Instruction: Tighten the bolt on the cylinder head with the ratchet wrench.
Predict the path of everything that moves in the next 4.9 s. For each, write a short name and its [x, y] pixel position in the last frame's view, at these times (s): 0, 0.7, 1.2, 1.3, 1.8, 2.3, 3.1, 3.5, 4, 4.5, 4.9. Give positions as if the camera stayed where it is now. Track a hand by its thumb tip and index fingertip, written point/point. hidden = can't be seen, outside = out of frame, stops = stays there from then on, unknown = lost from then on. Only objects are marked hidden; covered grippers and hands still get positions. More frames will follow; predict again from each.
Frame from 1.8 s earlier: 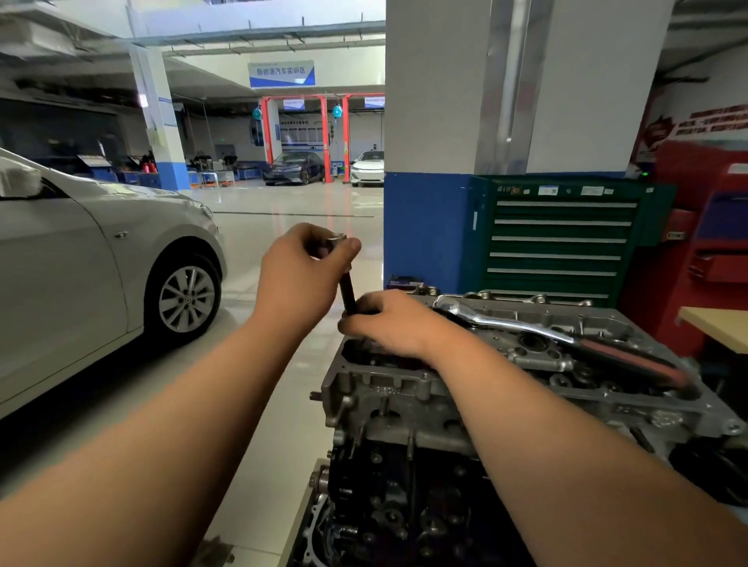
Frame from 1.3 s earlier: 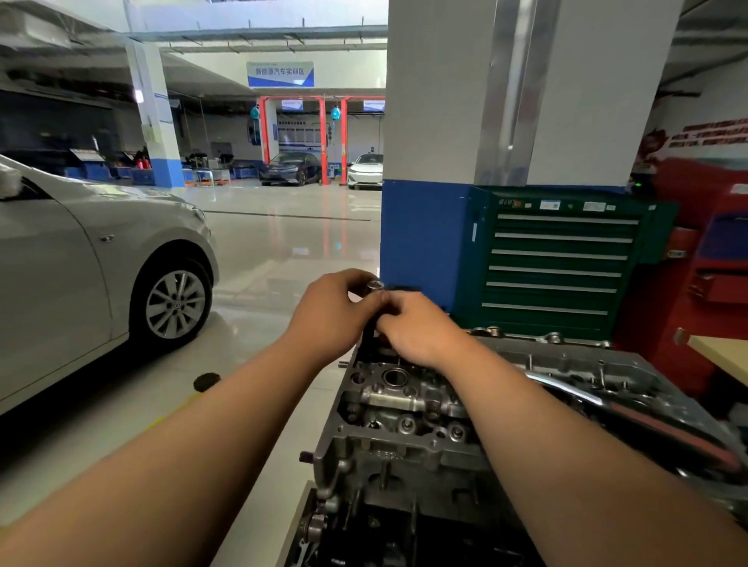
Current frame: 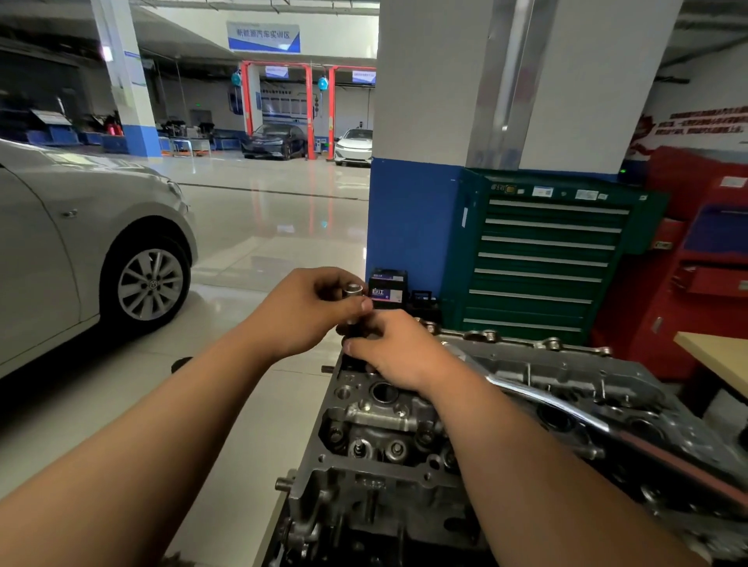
long bit socket with chrome top: [353, 300] [349, 300] [356, 308] [358, 295] [350, 298] [351, 301] [351, 321] [350, 313] [352, 309] stops
left hand: [368, 301]/[370, 292] [361, 296]/[366, 300] [376, 284]/[369, 302] [381, 280]/[374, 298] [376, 284]/[361, 301] [354, 292]/[372, 286] [365, 348]/[355, 340] [363, 337]/[345, 354] [362, 332]/[364, 326] [365, 338]/[358, 327] [363, 335]/[366, 325]
right hand: [342, 341]/[335, 329] [377, 322]/[361, 312] [388, 314]/[372, 315] [388, 311]/[373, 312] [391, 307]/[377, 312] [392, 287]/[382, 296] [336, 304]/[328, 281] [333, 307]/[336, 296] [330, 304]/[349, 300] [327, 301]/[355, 301] [327, 305]/[352, 309]

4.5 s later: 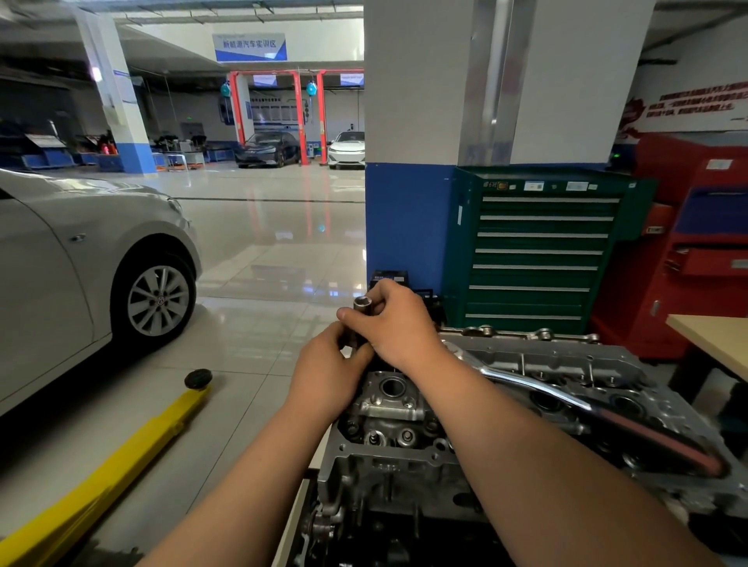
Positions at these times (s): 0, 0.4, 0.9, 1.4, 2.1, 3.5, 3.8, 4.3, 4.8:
left hand: [372, 340]/[365, 331] [370, 337]/[372, 329] [368, 338]/[362, 332] [372, 335]/[356, 342] [368, 335]/[358, 350] [369, 335]/[363, 334] [364, 335]/[362, 333] [367, 336]/[362, 337] [367, 334]/[366, 332]
right hand: [336, 310]/[361, 308] [337, 313]/[359, 315] [337, 315]/[363, 317] [337, 310]/[354, 310] [347, 307]/[346, 303] [339, 310]/[353, 308] [346, 313]/[346, 316] [347, 313]/[348, 308] [348, 315]/[347, 304]

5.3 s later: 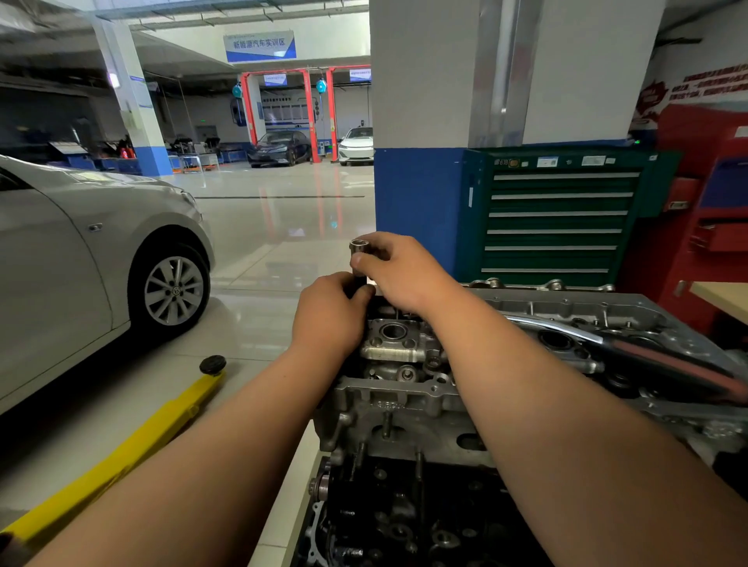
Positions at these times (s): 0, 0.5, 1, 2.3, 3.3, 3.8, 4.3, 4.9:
ratchet wrench with red and black handle: [594, 339] [594, 339] [594, 339] [462, 296] [482, 222] [460, 249] [466, 241] [471, 236]
left hand: [367, 280]/[366, 289] [363, 282]/[366, 288] [370, 282]/[368, 281] [381, 268]/[358, 260] [369, 259]/[365, 271] unknown
right hand: [348, 255]/[347, 248] [343, 261]/[349, 260] [337, 256]/[360, 258] [447, 310]/[467, 302] [374, 229]/[367, 208] [358, 237]/[349, 207] [362, 227]/[347, 202] [369, 260]/[360, 218]

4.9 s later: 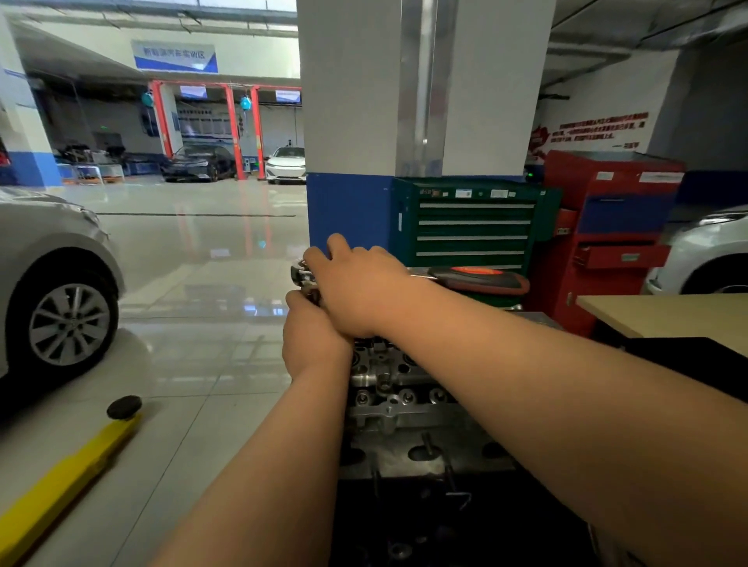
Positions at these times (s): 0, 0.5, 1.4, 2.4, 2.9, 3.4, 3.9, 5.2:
ratchet wrench with red and black handle: [415, 275] [363, 279] [365, 253] [432, 296] [423, 307] [423, 310] [423, 305] [423, 323]
left hand: [328, 307]/[317, 304] [330, 286]/[322, 292] [318, 289]/[318, 286] [327, 289]/[332, 295] [328, 288]/[332, 290] [326, 283]/[326, 287] [316, 284]/[320, 288] [346, 286]/[339, 275]
right hand: [323, 294]/[311, 255] [349, 293]/[343, 294] [346, 267]/[335, 255] [357, 278]/[359, 248] [337, 271]/[342, 268] [346, 283]/[348, 274] [355, 272]/[345, 273] [345, 298]/[343, 272]

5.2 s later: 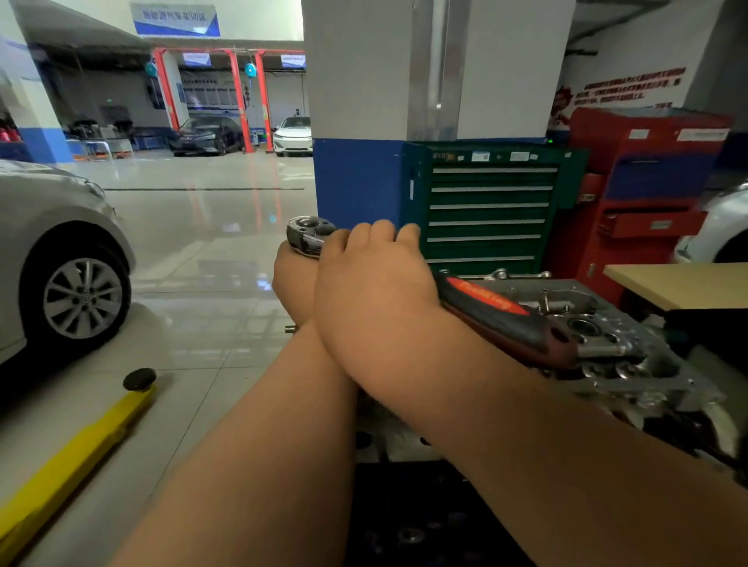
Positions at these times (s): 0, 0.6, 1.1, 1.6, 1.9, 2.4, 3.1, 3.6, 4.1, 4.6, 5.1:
ratchet wrench with red and black handle: [437, 288] [385, 220] [386, 218] [431, 239] [375, 217] [421, 231] [379, 220] [423, 232] [440, 283] [398, 227] [396, 227]
left hand: [348, 249]/[340, 236] [317, 252]/[326, 254] [316, 250]/[322, 253] [333, 242]/[332, 246] [317, 249]/[323, 251] [327, 244]/[329, 251] [316, 249]/[323, 250] [327, 246]/[326, 250] [335, 240]/[327, 245] [320, 251]/[327, 251] [318, 245]/[321, 252]
right hand: [345, 260]/[344, 231] [374, 259]/[351, 218] [372, 253]/[361, 214] [361, 258]/[365, 224] [369, 250]/[353, 217] [359, 259]/[361, 220] [363, 253]/[346, 218] [359, 259]/[361, 217] [337, 267]/[353, 238] [375, 255]/[358, 220] [369, 254]/[360, 215]

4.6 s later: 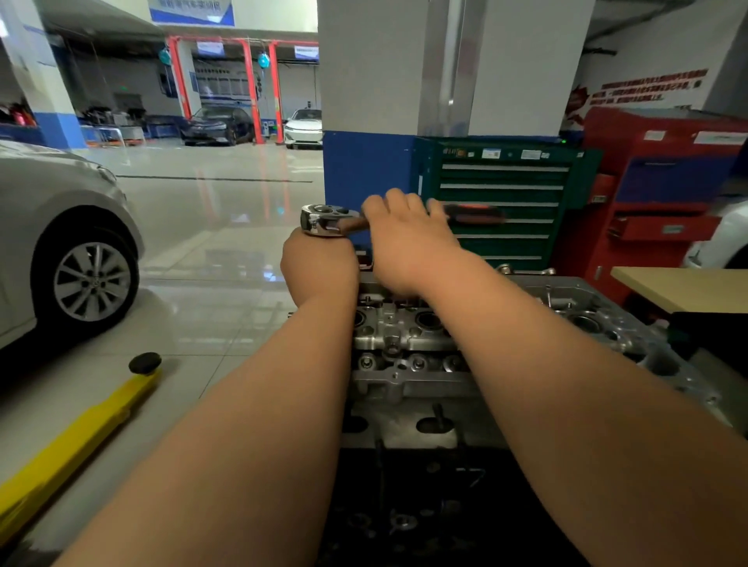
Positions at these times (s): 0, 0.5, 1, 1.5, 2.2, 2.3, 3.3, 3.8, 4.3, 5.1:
ratchet wrench with red and black handle: [403, 217] [401, 217] [434, 246] [444, 254] [444, 277] [444, 253] [401, 218] [449, 263] [446, 265] [430, 228]
left hand: [324, 238]/[332, 239] [323, 233]/[326, 240] [331, 233]/[328, 242] [328, 230]/[328, 235] [341, 231]/[342, 233] [339, 231]/[338, 234] [320, 239]/[325, 242] [335, 242]/[338, 245] [332, 237]/[336, 246] [325, 237]/[334, 244]
right hand: [379, 244]/[363, 208] [373, 243]/[366, 204] [345, 251]/[351, 222] [356, 244]/[360, 212] [353, 240]/[357, 221] [363, 246]/[362, 212] [374, 247]/[366, 207] [356, 260]/[361, 224] [360, 242]/[359, 211] [369, 238]/[360, 218]

